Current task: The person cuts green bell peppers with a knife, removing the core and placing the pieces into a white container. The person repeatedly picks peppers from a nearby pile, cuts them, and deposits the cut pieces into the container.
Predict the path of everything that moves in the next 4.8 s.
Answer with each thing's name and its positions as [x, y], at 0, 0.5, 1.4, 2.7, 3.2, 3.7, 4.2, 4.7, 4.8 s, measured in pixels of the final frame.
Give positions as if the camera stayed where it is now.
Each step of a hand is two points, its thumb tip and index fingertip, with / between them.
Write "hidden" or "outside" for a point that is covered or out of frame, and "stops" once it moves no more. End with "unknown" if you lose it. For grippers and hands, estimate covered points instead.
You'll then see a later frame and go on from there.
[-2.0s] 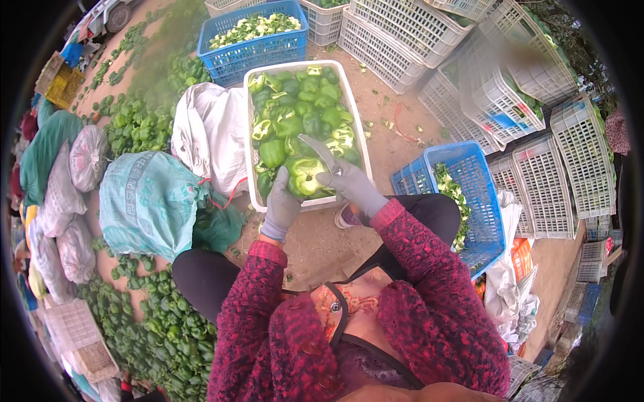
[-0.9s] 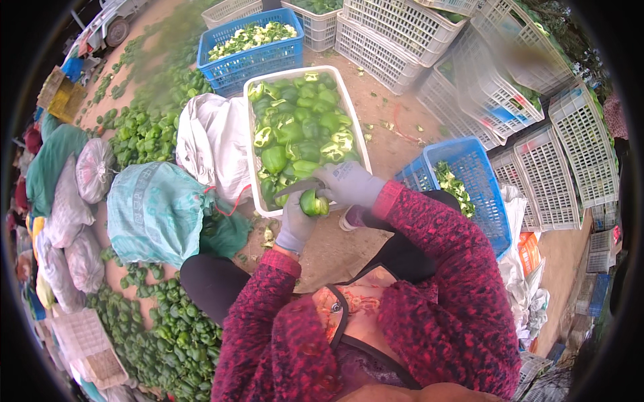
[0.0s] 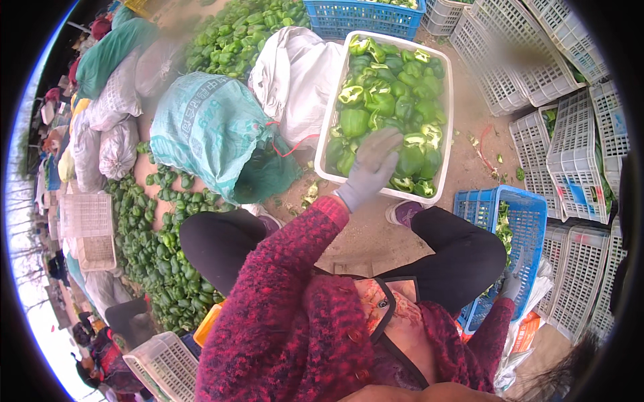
knife with wooden handle: [516, 265] [485, 249] [347, 185] [389, 164] [412, 113] [367, 156] [363, 149] [546, 188] [553, 209]
green bell pepper: hidden hidden [326, 183] [370, 178] [309, 148] [349, 172] [364, 173] [352, 117] hidden
left hand: [391, 159]/[395, 143] [260, 187]/[256, 184] [334, 199]/[321, 163] [370, 189]/[370, 156] [304, 143]/[307, 129] [334, 156]/[352, 135] [357, 159]/[368, 163] [360, 122]/[347, 101] [366, 141]/[360, 115]
right hand: [508, 266]/[507, 272] [533, 252]/[528, 262] [355, 203]/[365, 195] [377, 174]/[376, 176] [398, 130]/[415, 119] [360, 179]/[360, 157] [368, 176]/[375, 168] [528, 184]/[529, 183] [536, 204]/[538, 203]

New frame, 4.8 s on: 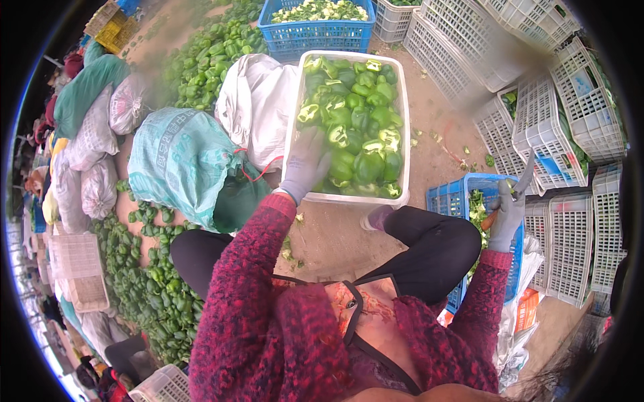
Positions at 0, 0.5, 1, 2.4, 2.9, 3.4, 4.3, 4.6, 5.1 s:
knife with wooden handle: [521, 184] [519, 251] [530, 243] hidden [343, 162] [395, 109] [357, 162] [379, 158] [414, 112]
green bell pepper: hidden hidden hidden [313, 173] [328, 171] [312, 157] [347, 175] [369, 170] [393, 140]
left hand: [326, 155]/[318, 132] [284, 169]/[276, 156] [250, 196]/[242, 198] [309, 179]/[312, 165] [321, 180]/[329, 178] [295, 158]/[315, 145] [351, 189]/[345, 157] [374, 176]/[369, 155] [376, 122]/[400, 130]
right hand: [502, 183]/[504, 182] [504, 249]/[508, 249] [516, 244]/[519, 244] [333, 187]/[336, 182] [328, 186]/[333, 153] [370, 122]/[366, 114] [350, 174]/[357, 161] [374, 182]/[378, 164] [406, 127]/[401, 135]

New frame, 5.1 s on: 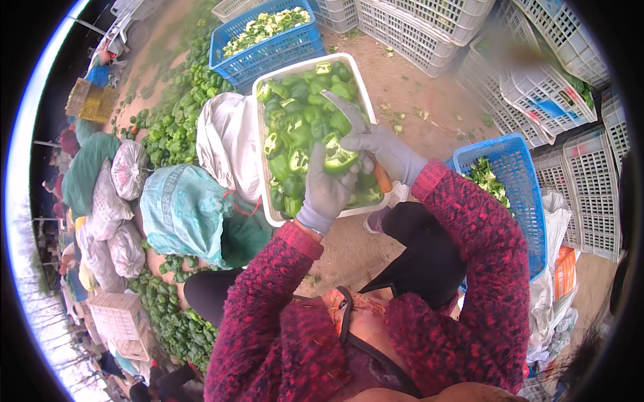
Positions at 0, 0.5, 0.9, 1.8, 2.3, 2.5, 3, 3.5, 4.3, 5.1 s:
knife with wooden handle: [352, 116] [533, 192] [546, 204] [316, 187] [276, 258] [294, 242] [303, 217] [298, 189] hidden [218, 252]
green bell pepper: hidden hidden hidden [245, 231] [254, 244] [268, 237] [277, 213] [291, 207] [277, 161] [233, 273]
left hand: [317, 141]/[346, 138] [320, 102]/[307, 84] [251, 222]/[251, 216] [245, 227]/[249, 227] [238, 247]/[251, 236] [250, 237]/[266, 227] [260, 212]/[279, 199] [275, 205]/[295, 194] [253, 152]/[278, 144] [212, 274]/[232, 264]
right hand: [345, 137]/[347, 145] [526, 182]/[523, 189] [537, 198]/[535, 203] [315, 197]/[318, 191] [276, 266]/[269, 249] [295, 253]/[294, 236] [300, 229]/[309, 217] [297, 223]/[298, 182] [321, 113]/[322, 96] [241, 270]/[239, 251]

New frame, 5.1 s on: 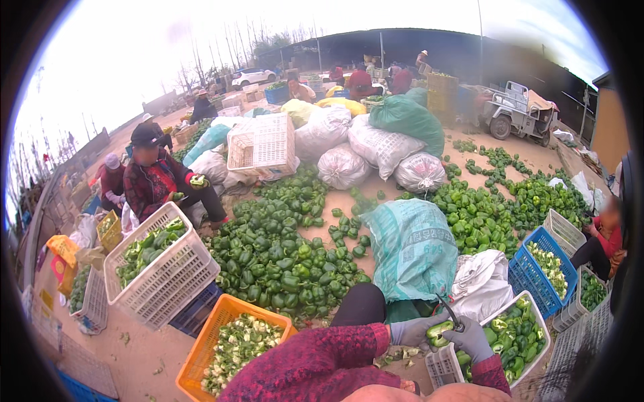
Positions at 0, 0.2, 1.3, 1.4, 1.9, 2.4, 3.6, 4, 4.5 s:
knife with wooden handle: [452, 316] [447, 319] hidden hidden outside [524, 372] [479, 368] [485, 365] [518, 356]
left hand: [447, 317]/[453, 332] [440, 312]/[446, 328] [507, 339]/[518, 323] [506, 340]/[515, 325] [415, 308]/[414, 306] [421, 320]/[411, 318] [484, 354]/[496, 325] [487, 348]/[492, 330] [495, 356]/[501, 342]

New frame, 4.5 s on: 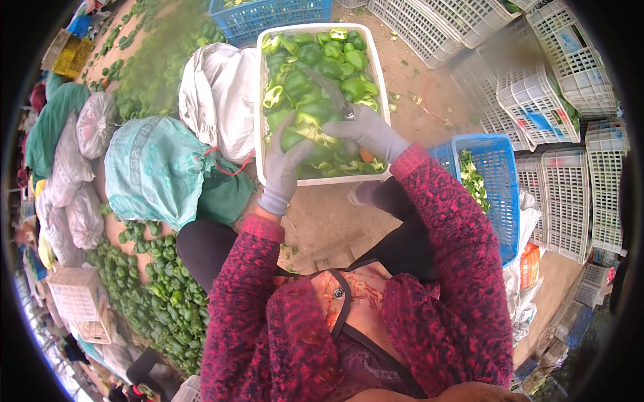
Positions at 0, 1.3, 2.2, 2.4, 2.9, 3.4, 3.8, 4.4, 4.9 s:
knife with wooden handle: [337, 100] [429, 77] [311, 163] [299, 169] [395, 84] [475, 86] [528, 95] [380, 150] [346, 133]
green bell pepper: [307, 139] [395, 85] [290, 175] [288, 192] [367, 84] [336, 48] hidden hidden hidden
pale pepper core: hidden hidden hidden hidden [252, 213] [267, 207] [443, 173] hidden hidden
left hand: [309, 145]/[295, 118] [353, 85]/[347, 69] [284, 178]/[279, 171] [268, 189]/[288, 196] [237, 210]/[262, 217] [252, 202]/[275, 217] [440, 166]/[430, 182] [210, 211]/[206, 215] [175, 193]/[171, 198]
right hand: [328, 132]/[327, 125] [419, 87]/[405, 92] [291, 194]/[293, 176] [290, 205]/[290, 185] [375, 97]/[381, 98] [351, 58]/[345, 41] [513, 105]/[507, 91] [367, 168]/[358, 158] [338, 143]/[337, 148]

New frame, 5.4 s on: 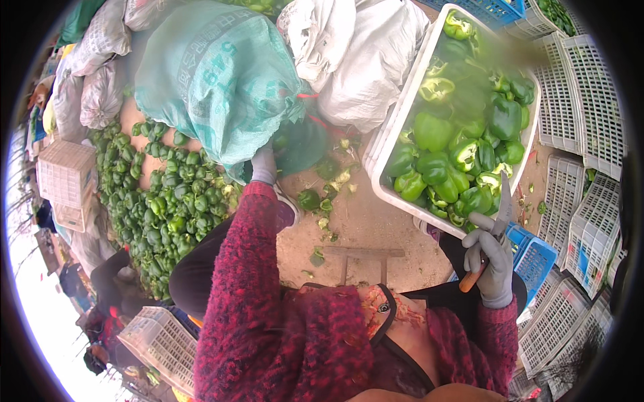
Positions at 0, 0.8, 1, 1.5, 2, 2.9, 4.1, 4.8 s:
knife with wooden handle: [500, 221] [412, 244] [421, 232] [453, 265] [507, 248] [453, 258] [535, 284] [408, 251]
green bell pepper: hidden [399, 244] [415, 233] [435, 265] [439, 242] [445, 262] hidden hidden
left hand: [268, 134]/[269, 130] [394, 234]/[403, 217] [387, 228]/[411, 206] [434, 259]/[432, 233] [441, 252]/[459, 218] [447, 260]/[436, 261] [339, 190]/[333, 192] [318, 160]/[335, 153]
right hand: [482, 238]/[474, 217] [402, 251]/[405, 239] [409, 240]/[413, 229] [425, 290]/[448, 242] [509, 255]/[493, 227] [433, 277]/[447, 250] [522, 288]/[523, 258] [394, 249]/[390, 235]

